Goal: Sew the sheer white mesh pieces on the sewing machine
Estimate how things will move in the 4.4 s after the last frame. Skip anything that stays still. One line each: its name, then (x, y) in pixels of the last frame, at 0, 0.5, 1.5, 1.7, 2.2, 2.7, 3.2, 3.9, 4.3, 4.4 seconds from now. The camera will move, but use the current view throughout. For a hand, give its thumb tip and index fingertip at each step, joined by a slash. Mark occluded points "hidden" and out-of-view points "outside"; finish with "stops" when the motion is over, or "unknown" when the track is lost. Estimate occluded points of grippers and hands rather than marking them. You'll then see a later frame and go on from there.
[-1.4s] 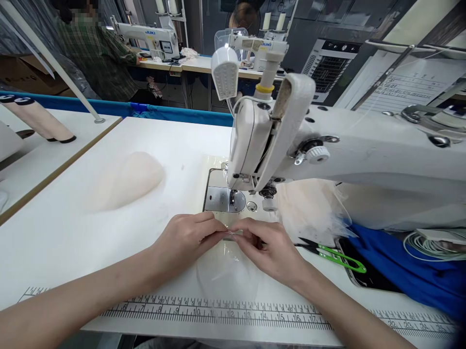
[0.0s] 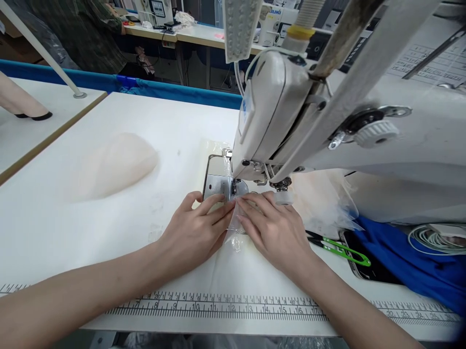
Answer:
sheer white mesh piece: (236, 233) (236, 222) (236, 217) (238, 215) (240, 210) (242, 199) (236, 216) (235, 210) (235, 206) (235, 206)
left hand: (228, 221)/(238, 214) (230, 219)/(238, 207) (234, 218)/(236, 201) (233, 218)/(236, 201) (224, 209)/(237, 201) (236, 191)/(238, 202) (229, 215)/(237, 213) (230, 227)/(237, 208) (231, 221)/(236, 201) (231, 225)/(235, 206)
right hand: (241, 214)/(239, 200) (246, 207)/(242, 192) (249, 201)/(244, 185) (258, 201)/(246, 190) (260, 214)/(243, 212) (253, 199)/(250, 199) (246, 214)/(244, 216) (251, 214)/(240, 214) (245, 210)/(238, 199) (240, 216)/(237, 202)

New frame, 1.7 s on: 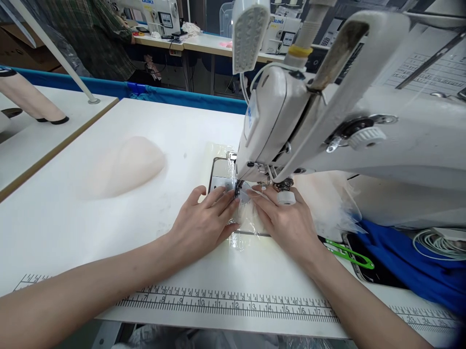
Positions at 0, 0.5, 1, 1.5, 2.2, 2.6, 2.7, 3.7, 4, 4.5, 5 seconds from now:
sheer white mesh piece: (242, 215) (244, 211) (246, 199) (241, 216) (239, 210) (240, 207) (240, 206) (238, 202) (237, 200) (238, 199) (239, 203)
left hand: (238, 218)/(240, 202) (228, 210)/(241, 202) (241, 192)/(242, 203) (233, 215)/(241, 214) (234, 227)/(242, 208) (235, 221)/(240, 202) (236, 225)/(239, 207) (234, 217)/(239, 201) (235, 213)/(239, 200) (235, 211)/(238, 196) (230, 205)/(234, 196)
right hand: (261, 202)/(249, 192) (263, 215)/(246, 213) (257, 200)/(254, 200) (250, 214)/(248, 216) (255, 214)/(244, 215) (249, 211)/(242, 200) (244, 216)/(242, 203) (244, 212)/(243, 199) (245, 209)/(244, 193) (244, 209)/(244, 191) (264, 204)/(253, 205)

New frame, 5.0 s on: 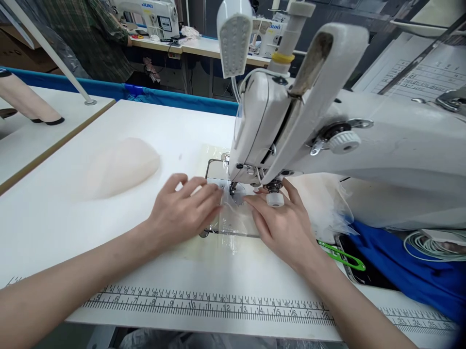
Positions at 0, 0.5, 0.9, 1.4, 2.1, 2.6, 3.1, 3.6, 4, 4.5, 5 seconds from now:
sheer white mesh piece: (232, 204) (229, 199) (229, 198) (230, 197) (230, 196) (232, 198) (227, 201) (228, 199) (227, 195) (226, 192) (226, 188)
left hand: (222, 206)/(226, 197) (228, 220)/(229, 202) (231, 225)/(231, 202) (233, 230)/(234, 201) (229, 225)/(233, 200) (224, 203)/(235, 198) (221, 218)/(233, 210) (221, 217)/(231, 208) (222, 211)/(231, 202) (222, 219)/(228, 209) (225, 207)/(231, 197)
right hand: (256, 205)/(246, 206) (249, 220)/(233, 214) (255, 216)/(236, 208) (255, 214)/(237, 201) (250, 211)/(236, 202) (243, 198)/(238, 196) (237, 219)/(232, 212) (236, 220)/(232, 211) (235, 214)/(234, 205) (236, 215)/(233, 207) (236, 210)/(236, 199)

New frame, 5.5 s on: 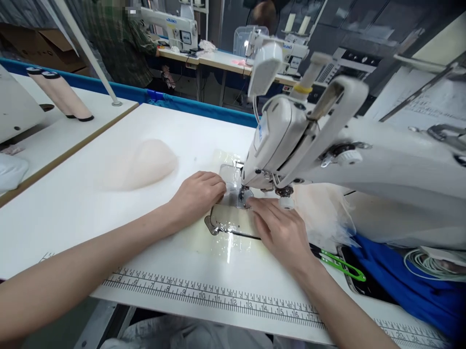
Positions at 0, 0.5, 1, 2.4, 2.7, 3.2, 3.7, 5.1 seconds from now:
sheer white mesh piece: (233, 189) (170, 242) (119, 181) hidden hidden hidden hidden hidden
sheer white mesh piece: hidden hidden hidden hidden hidden (337, 234) (333, 285) (243, 306)
left hand: (222, 189)/(222, 195) (173, 195)/(175, 204) (99, 140)/(109, 150) (210, 242)/(216, 234) (297, 282)/(284, 270) (313, 238)/(315, 215) (312, 240)/(345, 233) (234, 228)/(225, 266)
right hand: (258, 214)/(246, 204) (183, 204)/(189, 216) (138, 148)/(142, 159) (319, 238)/(304, 229) (339, 211)/(317, 196) (355, 248)/(334, 244) (335, 272)/(365, 304) (254, 249)/(256, 256)

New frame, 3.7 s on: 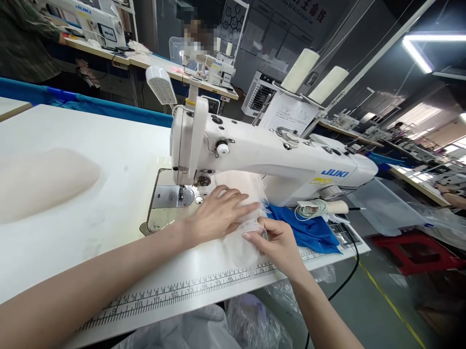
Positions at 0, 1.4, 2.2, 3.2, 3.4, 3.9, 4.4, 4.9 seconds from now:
sheer white mesh piece: (244, 242) (171, 286) (166, 253) (168, 247) (168, 247) (168, 245) (169, 252) (175, 234)
left hand: (238, 217)/(255, 205) (162, 223)/(158, 261) (172, 217)/(167, 222) (169, 215)/(165, 221) (170, 214)/(166, 220) (169, 217)/(176, 209) (172, 224)/(170, 233) (165, 218)/(174, 217)
right hand: (243, 232)/(263, 247) (177, 234)/(185, 241) (181, 216)/(182, 221) (183, 221)/(178, 218) (182, 221)/(177, 220) (183, 222)/(176, 225) (180, 224)/(174, 229) (182, 206)/(176, 211)

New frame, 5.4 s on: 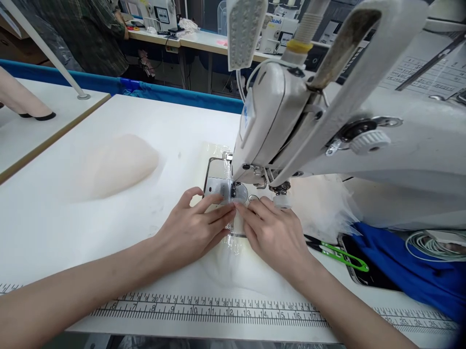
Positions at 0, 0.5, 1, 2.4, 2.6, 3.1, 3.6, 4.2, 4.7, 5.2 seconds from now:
sheer white mesh piece: (234, 238) (237, 229) (238, 230) (243, 207) (241, 214) (234, 222) (233, 206) (241, 202) (235, 211) (234, 205)
left hand: (230, 223)/(239, 215) (231, 221)/(237, 205) (232, 221)/(238, 204) (224, 207)/(226, 217) (232, 213)/(222, 228) (224, 235)/(236, 225) (223, 213)/(238, 205) (228, 200)/(235, 205) (227, 220)/(236, 216) (228, 210)/(236, 205)
right hand: (253, 212)/(239, 203) (252, 210)/(241, 198) (253, 209)/(241, 194) (259, 208)/(248, 204) (257, 215)/(244, 211) (255, 228)/(246, 233) (255, 210)/(240, 210) (249, 199)/(243, 200) (250, 220)/(237, 221) (250, 210)/(239, 211)

